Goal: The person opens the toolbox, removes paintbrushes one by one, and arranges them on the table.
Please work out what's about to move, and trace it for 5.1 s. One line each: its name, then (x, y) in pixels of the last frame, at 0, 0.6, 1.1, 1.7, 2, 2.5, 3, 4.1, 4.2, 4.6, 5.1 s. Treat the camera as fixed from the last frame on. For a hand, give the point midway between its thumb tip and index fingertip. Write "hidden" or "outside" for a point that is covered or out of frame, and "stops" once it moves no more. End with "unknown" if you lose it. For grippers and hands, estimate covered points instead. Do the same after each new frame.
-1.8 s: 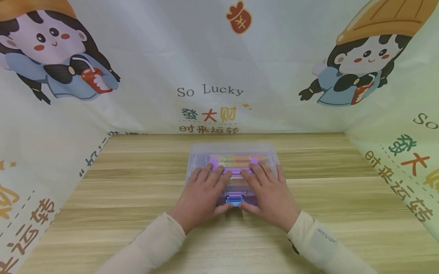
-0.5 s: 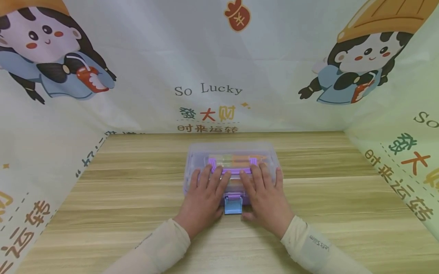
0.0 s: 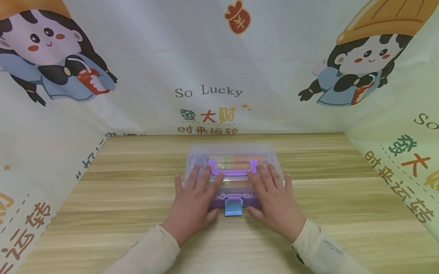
purple toolbox with clear lid: (233, 176) (233, 176) (233, 174) (232, 173) (232, 173) (233, 169) (233, 165) stops
left hand: (217, 189) (218, 184) (217, 172) (215, 169) (215, 170) (218, 174) stops
right hand: (240, 187) (242, 183) (244, 171) (247, 159) (248, 153) (246, 139) (244, 126) (241, 121) (237, 127) (228, 142) (226, 134)

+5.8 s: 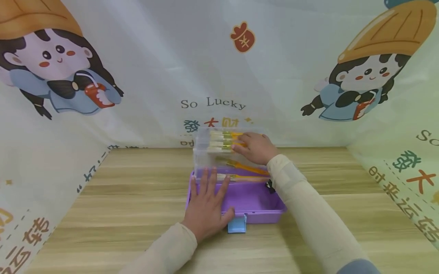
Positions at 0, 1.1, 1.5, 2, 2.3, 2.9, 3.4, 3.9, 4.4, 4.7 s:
orange-handled paintbrush: (241, 166) (241, 166) (241, 164) (241, 164) (241, 165) (241, 166) (241, 165) (241, 162) (242, 156) (245, 153)
right hand: (228, 142) (228, 146) (228, 160) (229, 163) (228, 165) (229, 167) (230, 166) (229, 162) (229, 155) (232, 153)

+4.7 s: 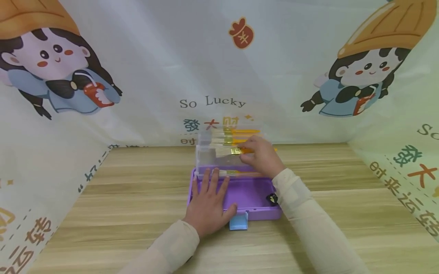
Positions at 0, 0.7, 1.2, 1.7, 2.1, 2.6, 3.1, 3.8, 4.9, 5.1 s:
orange-handled paintbrush: (246, 151) (268, 150) (291, 155) (309, 161) (307, 166) (304, 173) (308, 175) stops
right hand: (233, 150) (253, 150) (274, 155) (290, 159) (290, 165) (289, 174) (279, 156) (235, 158) (228, 166) (227, 167)

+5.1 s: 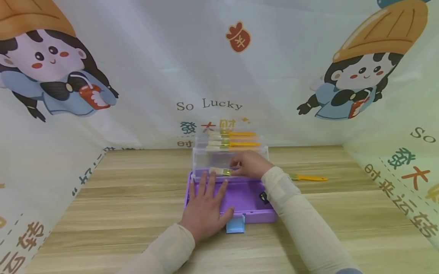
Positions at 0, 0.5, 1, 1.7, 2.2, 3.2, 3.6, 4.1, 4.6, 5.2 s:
orange-handled paintbrush: (237, 172) (239, 167) (239, 163) (247, 158) (259, 157) (307, 172) (307, 184) (306, 187) (310, 188) (310, 188)
right hand: (224, 170) (225, 168) (225, 164) (231, 159) (242, 157) (286, 170) (288, 181) (288, 183) (282, 167) (239, 147)

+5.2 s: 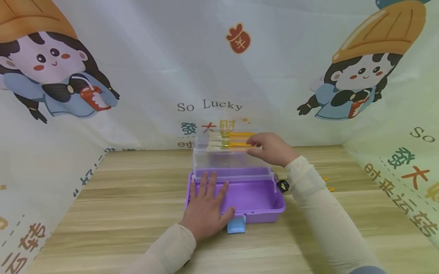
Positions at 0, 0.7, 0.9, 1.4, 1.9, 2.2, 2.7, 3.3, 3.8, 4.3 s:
right hand: (239, 147) (224, 148) (223, 149) (221, 151) (221, 151) (221, 151) (222, 148) (221, 147) (222, 148) (228, 145)

